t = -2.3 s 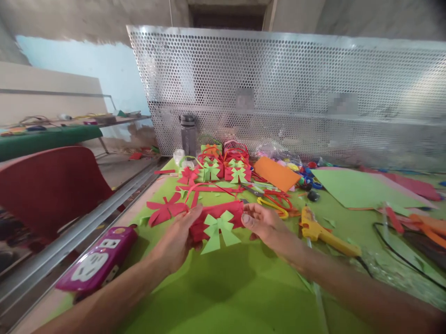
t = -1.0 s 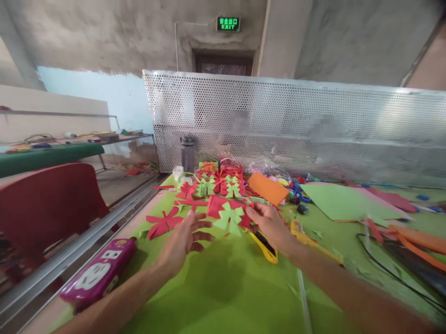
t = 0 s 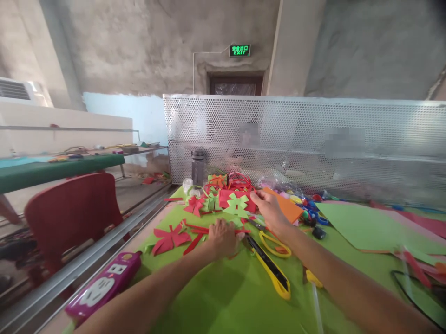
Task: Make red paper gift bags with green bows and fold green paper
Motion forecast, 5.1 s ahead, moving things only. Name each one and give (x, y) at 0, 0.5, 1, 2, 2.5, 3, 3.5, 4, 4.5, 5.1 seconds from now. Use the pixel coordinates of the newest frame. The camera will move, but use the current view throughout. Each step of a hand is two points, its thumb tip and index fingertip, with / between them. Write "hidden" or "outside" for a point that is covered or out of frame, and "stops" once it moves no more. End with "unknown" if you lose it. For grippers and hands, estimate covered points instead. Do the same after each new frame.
red paper gift bag with green bow: (237, 203) (233, 205) (237, 202) (199, 205) (193, 210) (196, 210) stops
long red paper strip: (203, 230) (221, 275) (221, 275) (221, 275) (221, 275) (221, 275) (221, 275) (221, 295) (223, 270) (250, 246)
second red paper strip: (193, 244) (231, 247) (231, 247) (231, 247) (231, 247) (231, 247) (231, 247) (226, 250) (237, 249) (254, 249)
left hand: (238, 236)/(234, 228) (223, 221)/(219, 216) (221, 218)/(217, 214) (218, 250)/(208, 245) (220, 254)/(208, 249) (220, 257)/(209, 250) (221, 257)/(210, 249) (206, 226)/(214, 220) (216, 281)/(212, 283) (241, 293)/(239, 260)
right hand: (248, 192)/(249, 197) (243, 193)/(246, 198) (248, 192)/(249, 197) (208, 197)/(209, 196) (201, 205)/(204, 203) (203, 210)/(206, 205) (205, 219)/(210, 199) (229, 224)/(227, 210) (237, 305)/(233, 298) (273, 268)/(267, 270)

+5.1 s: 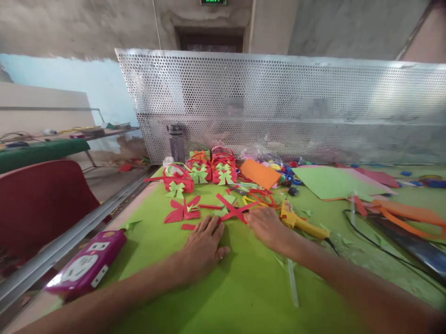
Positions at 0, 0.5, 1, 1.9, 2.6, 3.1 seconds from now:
red paper bow cutout: (183, 211) (183, 211) (202, 211) (238, 211) (226, 212) (224, 209)
long red paper strip: (232, 208) (230, 206) (230, 205) (245, 198) (256, 210) (254, 202)
second red paper strip: (237, 212) (244, 200) (243, 223) stops
left hand: (226, 246)/(223, 223) (236, 228)/(230, 210) unknown
right hand: (253, 223)/(249, 226) (248, 223)/(242, 226) (245, 223)/(242, 224) (260, 217)/(255, 218) (264, 213)/(256, 213) (262, 213)/(256, 215)

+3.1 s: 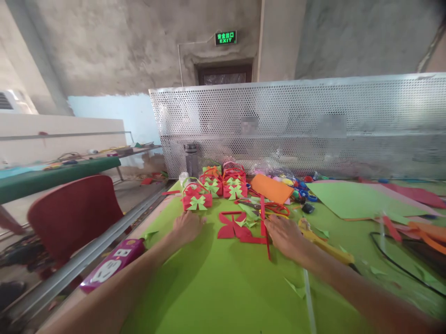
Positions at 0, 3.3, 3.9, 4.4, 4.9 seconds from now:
folded orange paper: (272, 189) (272, 189) (272, 184) (277, 176) (271, 188)
left hand: (202, 225)/(198, 219) (285, 218)/(280, 219) (291, 222)/(284, 224) stops
right hand: (273, 230)/(268, 232) (289, 193)/(291, 189) (287, 178)/(289, 175) (292, 177)/(295, 174) (312, 188)/(315, 185)

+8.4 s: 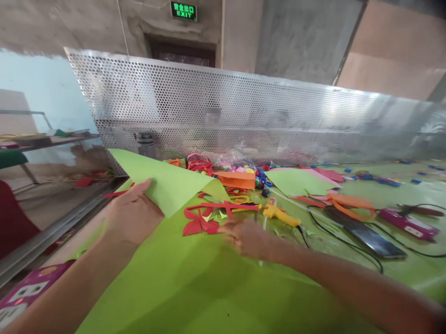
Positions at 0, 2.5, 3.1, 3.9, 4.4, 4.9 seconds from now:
red paper bow cutout: (200, 223) (200, 223) (200, 223) (184, 203) (187, 203) (184, 195)
large green paper sheet: hidden (198, 274) (170, 273) (173, 267) stops
right hand: (224, 239)/(221, 235) (235, 225)/(230, 217) (208, 228)/(204, 223) (194, 205)/(187, 205) (194, 197)/(195, 194) (187, 187)/(189, 182)

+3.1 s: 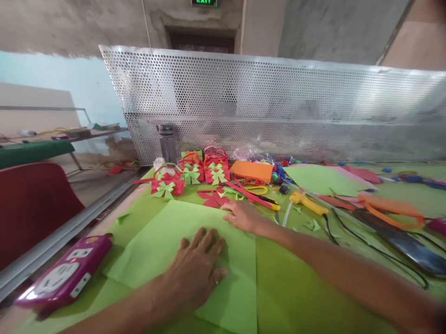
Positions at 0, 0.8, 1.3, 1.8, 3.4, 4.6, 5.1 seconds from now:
red paper bow cutout: (213, 198) (202, 193) (203, 193) (201, 185) (209, 175) stops
long red paper strip: (249, 195) (249, 195) (249, 195) hidden hidden (254, 199) (273, 207)
yellow and black utility knife: (265, 201) (265, 201) (265, 201) hidden hidden (269, 204) (286, 214)
left hand: (225, 270)/(224, 242) (225, 276)/(217, 242) (226, 261)/(218, 236) (226, 260)/(219, 234) (210, 183)/(206, 179) (208, 188)/(205, 185) unknown
right hand: (224, 219)/(219, 213) (210, 195)/(204, 195) (210, 188)/(211, 185) (204, 178)/(205, 173) (215, 194)/(214, 188) (230, 197)/(231, 190) (241, 202)/(240, 197)

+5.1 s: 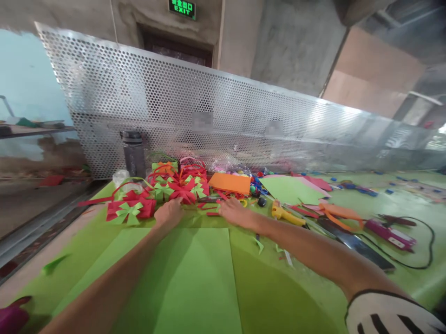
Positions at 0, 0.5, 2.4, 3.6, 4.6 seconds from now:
long red paper strip: (256, 225) (272, 231) (265, 220) stops
yellow and black utility knife: (268, 231) (285, 239) (282, 234) stops
large green paper sheet: (171, 283) (171, 283) (171, 283) (192, 286) (164, 286)
right hand: (223, 220)/(221, 214) (245, 213)/(244, 206) (246, 187)/(248, 181) (220, 263)/(209, 260) (72, 265)/(74, 261)

